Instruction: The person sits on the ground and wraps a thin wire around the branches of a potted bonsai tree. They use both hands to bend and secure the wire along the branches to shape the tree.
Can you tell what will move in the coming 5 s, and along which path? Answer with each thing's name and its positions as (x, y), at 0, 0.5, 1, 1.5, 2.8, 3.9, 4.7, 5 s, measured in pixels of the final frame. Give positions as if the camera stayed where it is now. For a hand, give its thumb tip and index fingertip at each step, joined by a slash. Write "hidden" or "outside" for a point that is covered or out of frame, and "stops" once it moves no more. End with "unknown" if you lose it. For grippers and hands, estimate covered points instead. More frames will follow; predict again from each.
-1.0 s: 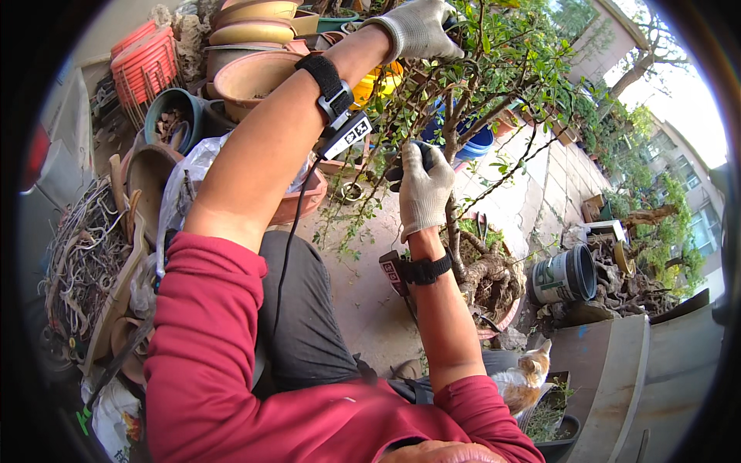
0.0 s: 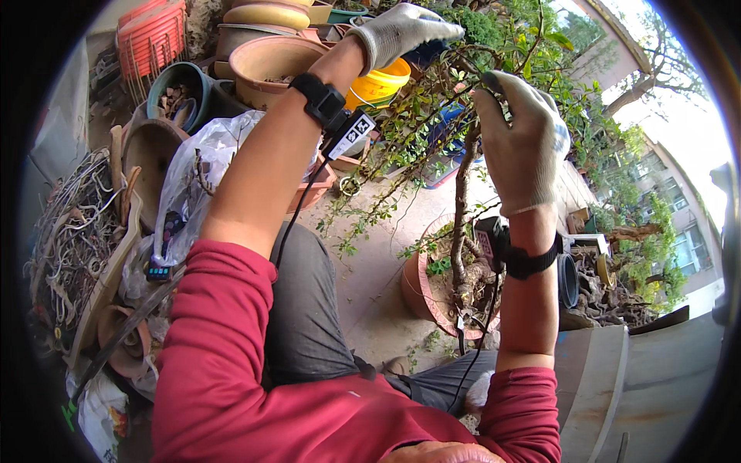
thin bonsai wire: (461, 67) (452, 65) (450, 68) (433, 115) (363, 222) (377, 187) (355, 201) (351, 209)
left hand: (451, 36)/(450, 47) (449, 73)/(442, 56) (431, 75)/(449, 58) (418, 51)/(444, 54) (447, 103)/(425, 105) (439, 79)/(427, 77) (430, 84)/(424, 71) (433, 87)/(418, 75)
right hand: (483, 92)/(490, 80) (480, 82)/(479, 79) (467, 71)/(469, 71) (462, 63)/(472, 61) (463, 52)/(481, 63) (518, 119)/(517, 114) (421, 133)/(418, 124) (425, 156)/(437, 150)

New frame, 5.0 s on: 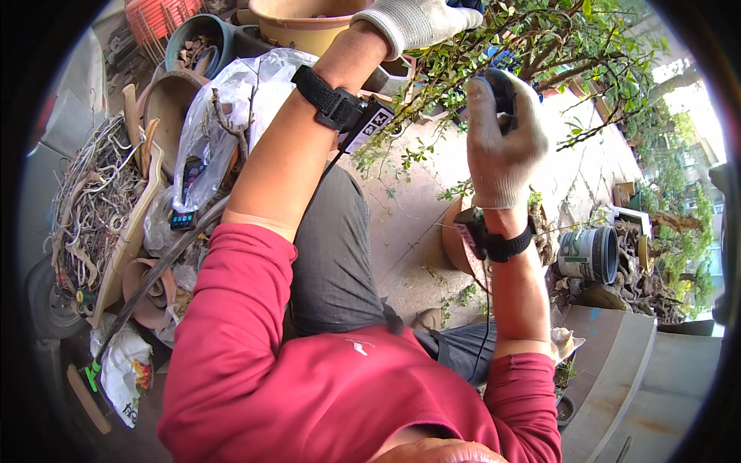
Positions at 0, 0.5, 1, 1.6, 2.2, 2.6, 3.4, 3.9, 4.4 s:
thin bonsai wire: (388, 145) (411, 129) (401, 162) (401, 139) (401, 114) (416, 94) (502, 157) (561, 74) (589, 86)
left hand: (479, 16)/(462, 3) (482, 21)/(466, 9) (474, 2)/outside (478, 25)/(465, 9) (464, 9)/outside outside/(483, 8) (562, 107)/(564, 106) (528, 24)/(526, 11) (552, 19)/(549, 17)
right hand: (473, 87)/(486, 82) (444, 63)/(455, 68) (460, 84)/(467, 85) (455, 74)/(448, 76) (465, 91)/(459, 93) (467, 94)/(471, 103) (605, 99)/(562, 79) (584, 71)/(574, 54) (598, 74)/(586, 59)

